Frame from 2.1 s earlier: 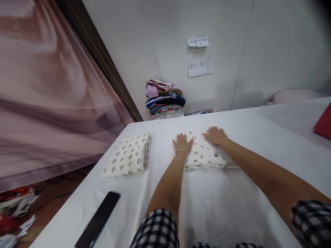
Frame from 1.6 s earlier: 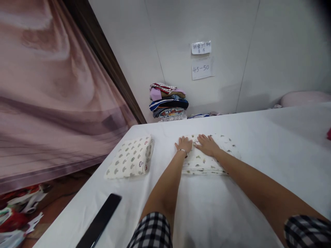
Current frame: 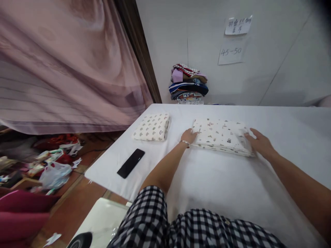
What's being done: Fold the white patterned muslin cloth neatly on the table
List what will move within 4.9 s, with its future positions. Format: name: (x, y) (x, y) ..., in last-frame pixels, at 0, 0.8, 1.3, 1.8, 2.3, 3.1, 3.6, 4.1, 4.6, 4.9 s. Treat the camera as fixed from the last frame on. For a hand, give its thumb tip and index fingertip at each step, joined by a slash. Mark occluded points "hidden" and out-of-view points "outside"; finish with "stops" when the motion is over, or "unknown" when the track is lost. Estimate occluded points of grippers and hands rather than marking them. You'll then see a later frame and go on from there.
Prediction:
white muslin cloth with small mixed prints: (220, 136) (220, 135) (221, 135) (221, 135) (221, 135) (228, 134) (244, 166) (231, 163) stops
left hand: (197, 132)/(192, 129) (197, 134)/(193, 135) (197, 135)/(192, 132) (196, 134)/(190, 130) (192, 136)/(194, 132) (194, 132)/(198, 126) (198, 132)/(197, 135) (197, 137)/(195, 138) (209, 140)/(209, 141) (208, 136)/(207, 138)
right hand: (244, 134)/(248, 130) (241, 140)/(251, 135) (242, 144)/(250, 136) (246, 144)/(255, 135) (252, 148)/(249, 139) (258, 142)/(255, 133) (266, 132)/(262, 130) (251, 141)/(248, 139) (241, 141)/(241, 142) (238, 138)/(237, 139)

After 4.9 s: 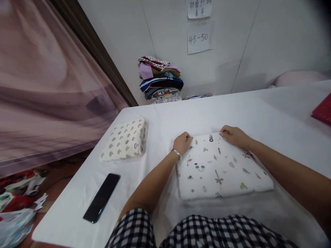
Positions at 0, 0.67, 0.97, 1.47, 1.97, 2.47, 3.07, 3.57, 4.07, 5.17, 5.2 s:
left hand: (191, 138)/(191, 139) (194, 137)/(193, 139) (207, 147)/(204, 137) (206, 145)/(202, 135) (206, 145)/(203, 135) (197, 146)/(189, 136) (195, 143)/(188, 133) (206, 171)/(200, 155) (207, 173)/(199, 158) (209, 167)/(199, 153) (209, 167)/(199, 153)
right hand: (221, 133)/(220, 134) (221, 133)/(217, 134) (208, 152)/(203, 138) (213, 145)/(212, 132) (218, 147)/(218, 134) (219, 148)/(219, 136) (211, 167)/(209, 151) (229, 164)/(226, 153) (245, 148)/(248, 151) (240, 144)/(245, 148) (241, 144)/(244, 148)

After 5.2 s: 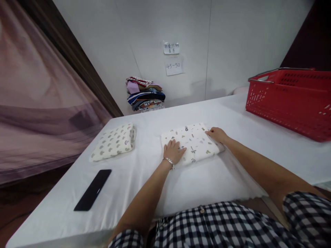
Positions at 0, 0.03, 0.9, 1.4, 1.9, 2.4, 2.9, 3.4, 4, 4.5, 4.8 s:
right hand: (206, 132)/(210, 135) (207, 132)/(210, 134) (204, 128)/(207, 131) (214, 130)/(215, 134) (219, 147)/(221, 148) (221, 145)/(224, 148) (217, 140)/(220, 144) (214, 137)/(216, 141) (211, 134)/(213, 139) (209, 132)/(211, 136) (217, 134)/(219, 140)

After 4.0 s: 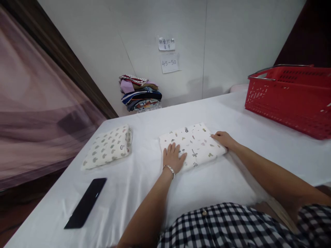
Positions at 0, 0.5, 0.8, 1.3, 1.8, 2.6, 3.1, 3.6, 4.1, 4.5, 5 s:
right hand: (212, 135)/(214, 140) (209, 133)/(211, 136) (218, 134)/(220, 140) (226, 152)/(226, 153) (226, 150)/(226, 152) (222, 147)/(225, 150) (220, 145)/(224, 149) (217, 141)/(222, 147) (211, 138)/(212, 137) (199, 142)/(199, 135) (187, 136)/(187, 128)

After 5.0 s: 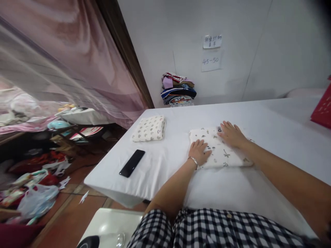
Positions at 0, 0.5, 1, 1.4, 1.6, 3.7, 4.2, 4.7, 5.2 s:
white muslin cloth with small mixed prints: (219, 148) (219, 148) (219, 148) (224, 150) (224, 151) (223, 147) (222, 120) (206, 132) (208, 137)
left hand: (211, 151)/(208, 144) (215, 135)/(208, 128) (208, 131)/(203, 129) (204, 129)/(200, 133) (205, 131)/(200, 133) (211, 130)/(204, 130) (206, 109)/(200, 108) (197, 142)/(198, 139) (195, 153)/(198, 148)
right hand: (219, 135)/(220, 127) (219, 135)/(221, 129) (220, 132)/(219, 129) (226, 130)/(223, 127) (227, 132)/(223, 128) unknown

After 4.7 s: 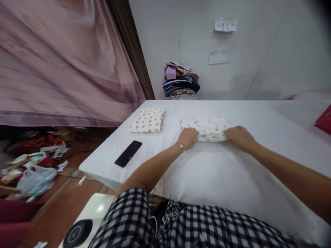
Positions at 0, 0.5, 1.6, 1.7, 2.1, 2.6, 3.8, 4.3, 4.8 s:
white muslin cloth with small mixed prints: (206, 129) (207, 134) (207, 135) stops
left hand: (196, 139)/(197, 136) (192, 149)/(196, 145) (205, 148)/(208, 143) (205, 148)/(208, 143) (206, 148)/(209, 142) (207, 148)/(211, 145) (188, 136)/(190, 136) (184, 136)/(181, 133) (185, 138)/(183, 141)
right hand: (230, 138)/(224, 136) (231, 148)/(222, 144) (235, 151)/(229, 145) (243, 142)/(239, 138) (242, 141)/(244, 146) (232, 143)/(237, 147) (238, 144)/(244, 145) (238, 147)/(245, 150) (240, 147)/(244, 151)

